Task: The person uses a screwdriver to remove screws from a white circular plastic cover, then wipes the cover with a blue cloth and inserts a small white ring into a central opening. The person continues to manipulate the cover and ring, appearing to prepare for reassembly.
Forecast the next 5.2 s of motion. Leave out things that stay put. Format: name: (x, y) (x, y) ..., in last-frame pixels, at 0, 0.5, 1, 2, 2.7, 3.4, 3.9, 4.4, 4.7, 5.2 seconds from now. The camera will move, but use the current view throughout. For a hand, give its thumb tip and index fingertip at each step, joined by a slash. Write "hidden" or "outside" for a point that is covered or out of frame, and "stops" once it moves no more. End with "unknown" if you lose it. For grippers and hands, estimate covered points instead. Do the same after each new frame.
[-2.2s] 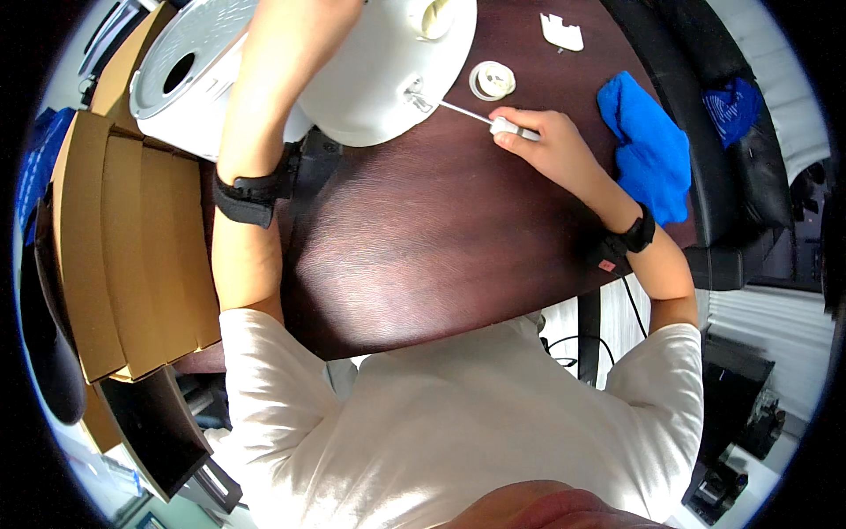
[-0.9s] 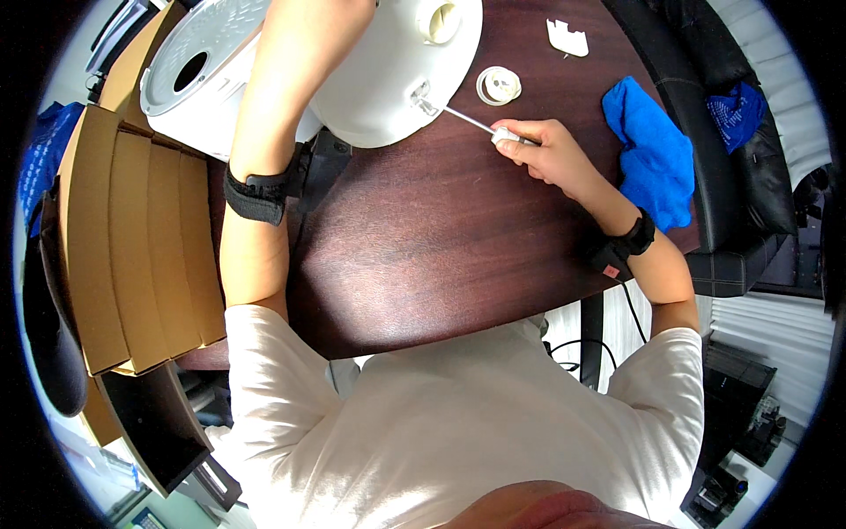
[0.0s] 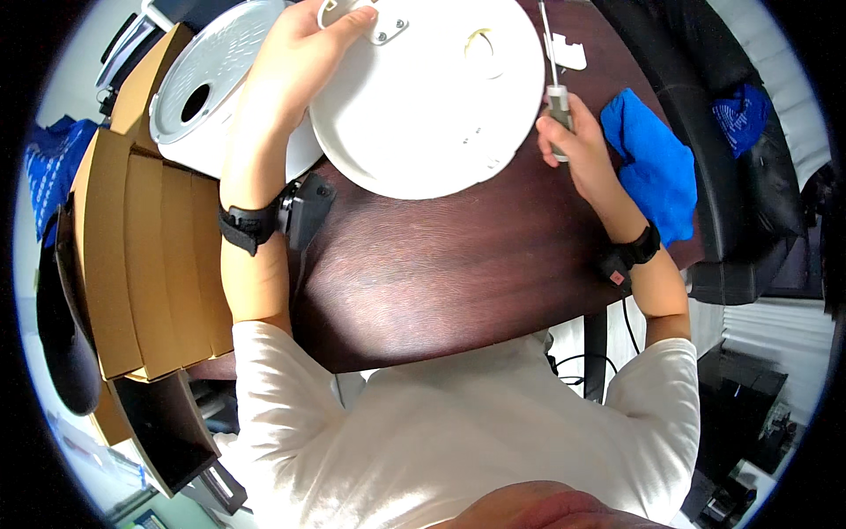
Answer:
white circular plastic cover: (426, 93) (466, 104) (463, 129) (443, 175) (449, 174) (446, 191) (449, 197) (451, 206) (447, 206) (432, 194)
gray and white screwdriver: (556, 90) (579, 97) (599, 103) (572, 105) (490, 68) stops
blue cloth: (653, 161) (653, 161) (653, 161) (653, 161) (640, 167) (524, 181) (538, 175) (536, 184) (535, 197) (599, 139)
left hand: (366, 14)/(363, 11) (418, 32)/(411, 29) (404, 71)/(404, 69) (386, 139)/(394, 140) (391, 140)/(398, 128) (412, 145)/(416, 127) (416, 149)/(419, 134) (419, 156)/(424, 139) (417, 156)/(422, 141) (374, 142)/(362, 124)
right hand: (534, 118)/(537, 103) (510, 147)/(510, 120) (578, 94)/(565, 103) (575, 124)/(584, 108) (626, 123)/(652, 100) (462, 128)/(442, 108) (482, 134)/(468, 126) (502, 140)/(486, 133) (541, 175)/(529, 164) (654, 99)/(641, 63)

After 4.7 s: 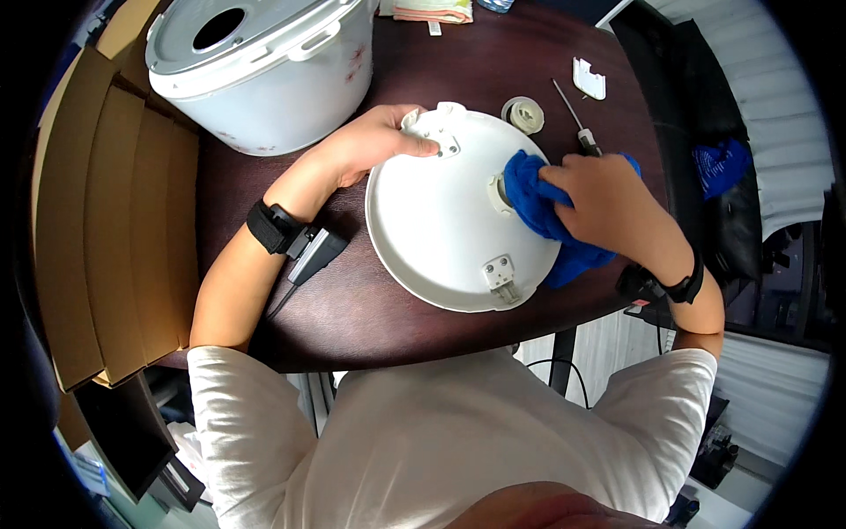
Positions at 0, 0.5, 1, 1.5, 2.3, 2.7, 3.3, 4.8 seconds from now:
white circular plastic cover: (461, 208) (450, 193) (476, 213) stops
blue cloth: (549, 216) (628, 179) (629, 193) (630, 194) (687, 208) (667, 163) (645, 175) (619, 168)
small translucent white ring: (522, 115) (522, 115) (522, 115) (512, 112) (635, 87) (614, 54) (582, 126) (544, 41)
left hand: (443, 151)/(444, 135) (400, 126)/(385, 102) (512, 108)/(510, 86) (504, 101)/(500, 90) (628, 79)/(626, 68) (610, 97)/(606, 57) (584, 138)/(571, 118) (543, 21)/(530, 10)
right hand: (561, 197)/(549, 183) (677, 157)/(669, 120) (668, 158)/(663, 119) (659, 161)/(656, 120) (632, 143)/(667, 92) (612, 133)/(645, 67) (640, 147)/(629, 86) (606, 130)/(589, 94)

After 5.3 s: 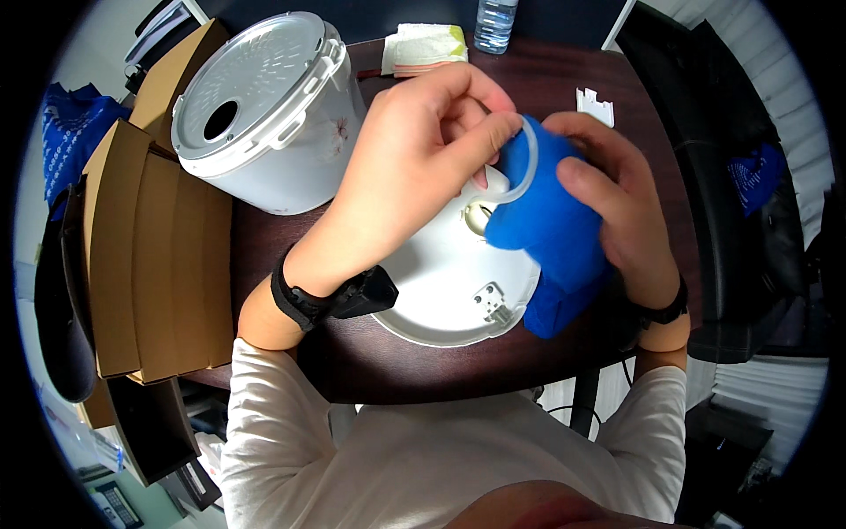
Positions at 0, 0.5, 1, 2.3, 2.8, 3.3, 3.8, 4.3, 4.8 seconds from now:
blue cloth: (555, 231) (542, 248) (551, 256) (568, 252) (559, 263) (570, 256) (569, 251) (564, 258) (564, 277)
small translucent white ring: (506, 159) (507, 177) (508, 209) (534, 211) (514, 226) (527, 213) (527, 183) (516, 218) (506, 256)
left hand: (512, 126)/(505, 118) (521, 141)/(510, 134) (523, 166)/(512, 176) (538, 171)/(507, 220) (529, 211)/(502, 223) (544, 183)/(525, 211) (522, 137)/(505, 171) (536, 173)/(515, 198) (545, 209)/(514, 244)
right hand: (572, 155)/(547, 122) (530, 182)/(508, 177) (543, 204)/(537, 208) (563, 204)/(550, 224) (532, 212)/(521, 221) (555, 200)/(549, 226) (561, 206)/(529, 216) (553, 211)/(517, 225) (537, 231)/(519, 245)

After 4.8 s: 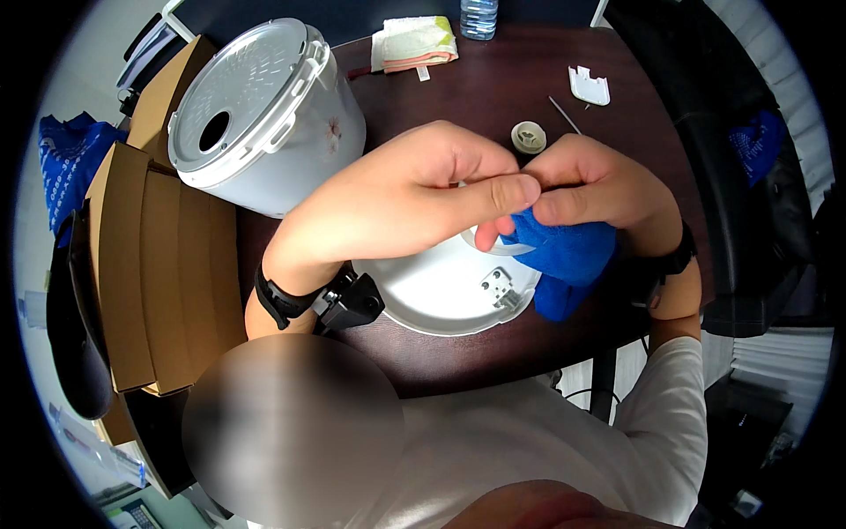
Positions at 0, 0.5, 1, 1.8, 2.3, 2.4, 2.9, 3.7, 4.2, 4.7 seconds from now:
blue cloth: (566, 255) (565, 235) (561, 219) (567, 244) (572, 237) (570, 245) (570, 228) (568, 247) (573, 264) (577, 252)
small translucent white ring: (504, 238) (516, 200) (516, 161) (516, 219) (517, 200) (518, 218) (528, 190) (507, 219) (527, 254) (535, 235)
left hand: (537, 185)/(511, 225) (515, 158)/(506, 189) (500, 111)/(482, 166) (531, 180)/(490, 218) (522, 151)/(484, 203) (533, 178)/(495, 217) (528, 157)/(497, 199) (533, 172)/(481, 214) (545, 241)/(485, 254) (536, 223)/(491, 237)
right hand: (533, 210)/(518, 227) (559, 187)/(534, 210) (573, 168)/(542, 197) (547, 197)/(523, 215) (560, 188)/(532, 210) (539, 191)/(527, 216) (566, 170)/(534, 182) (540, 201)/(540, 225) (545, 232)/(551, 250) (559, 209)/(557, 231)

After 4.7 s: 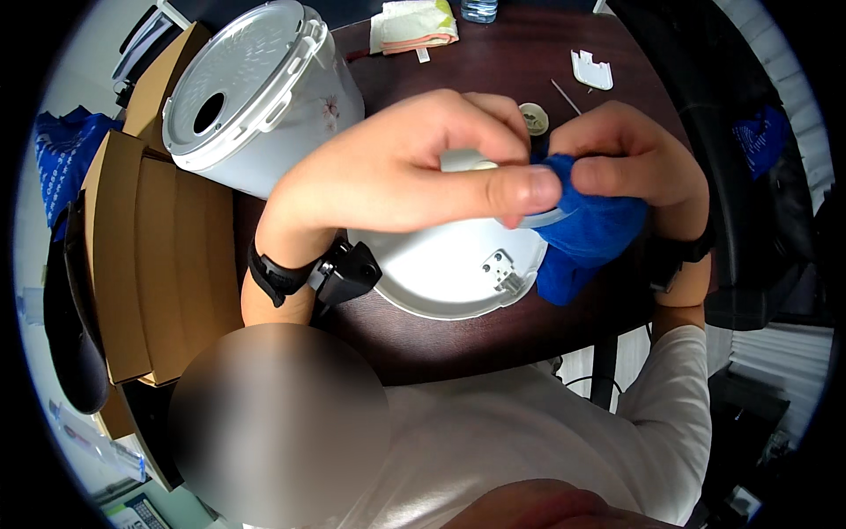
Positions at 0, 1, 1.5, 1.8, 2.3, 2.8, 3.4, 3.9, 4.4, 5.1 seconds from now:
blue cloth: (586, 230) (579, 219) (614, 207) (648, 249) (595, 270) stops
small translucent white ring: (541, 213) (517, 152) (516, 169) (498, 182) (500, 181) (497, 182) (497, 184) (501, 183) (505, 186) (498, 196)
left hand: (543, 199)/(495, 215) (505, 90)/(444, 156) (505, 165)/(478, 173) (494, 182)/(480, 173) (483, 198)/(478, 187) (451, 207)/(481, 189) (445, 217)/(484, 197) (447, 225)/(485, 197) (471, 237)/(500, 190) (646, 275)/(635, 218)
right hand: (567, 185)/(563, 210) (581, 171)/(549, 178) (681, 152)/(657, 150) (733, 211)/(715, 208) (595, 204)/(595, 185) (507, 179)/(509, 177) (505, 176)/(506, 172) (513, 161)/(537, 165) (473, 71)/(485, 67) unknown

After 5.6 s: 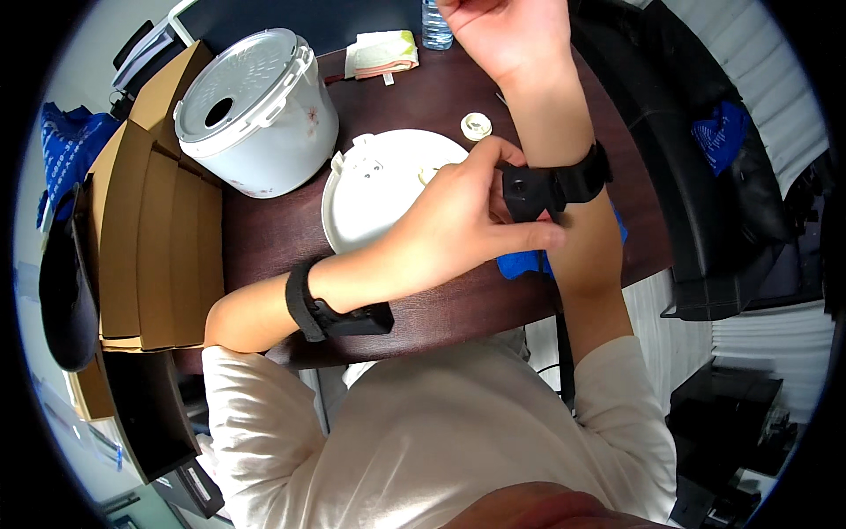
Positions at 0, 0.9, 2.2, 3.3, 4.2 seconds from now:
white circular plastic cover: (385, 189) (385, 189) (385, 189) (419, 187) (410, 99)
small translucent white ring: (428, 175) (433, 174) (430, 175) (442, 165) (451, 93)
left hand: (547, 237)/(526, 172) (397, 180)/(385, 161) (415, 174)/(408, 174) (333, 182)/(305, 152) (364, 122)/(361, 103)
right hand: outside (440, 173)/(469, 160) (439, 180)/(457, 170) (462, 147)/(467, 158) (475, 139)/(474, 113)

